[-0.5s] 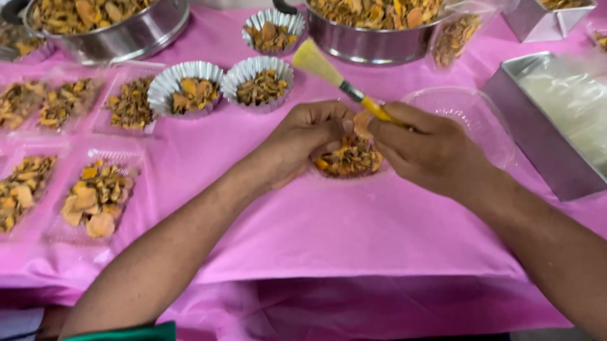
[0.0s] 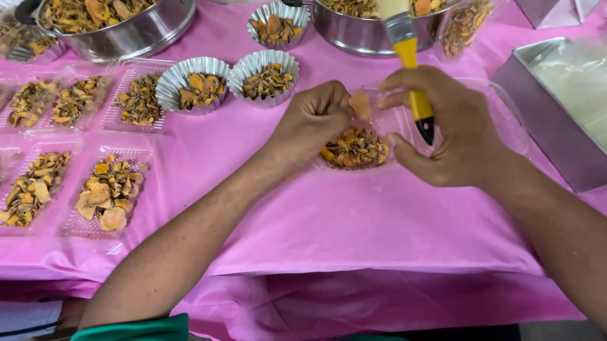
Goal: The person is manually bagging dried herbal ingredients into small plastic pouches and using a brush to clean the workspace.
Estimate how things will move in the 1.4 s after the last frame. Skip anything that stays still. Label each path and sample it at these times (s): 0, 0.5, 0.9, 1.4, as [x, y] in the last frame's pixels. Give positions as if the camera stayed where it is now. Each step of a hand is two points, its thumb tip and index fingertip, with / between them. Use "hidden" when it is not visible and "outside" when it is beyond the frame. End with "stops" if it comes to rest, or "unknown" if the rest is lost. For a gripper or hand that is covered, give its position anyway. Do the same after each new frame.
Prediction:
yellow-handled paintbrush: [408, 59] [411, 80] [412, 89] [409, 92]
dried orange herb slice: [359, 105] [339, 92] [343, 96] [347, 96]
left hand: [348, 119]/[337, 122] [327, 106]/[321, 111] [330, 108]/[328, 114] [335, 110]/[331, 116]
right hand: [386, 134]/[388, 90] [409, 96]/[406, 101] [414, 97]/[406, 80] [413, 99]/[403, 83]

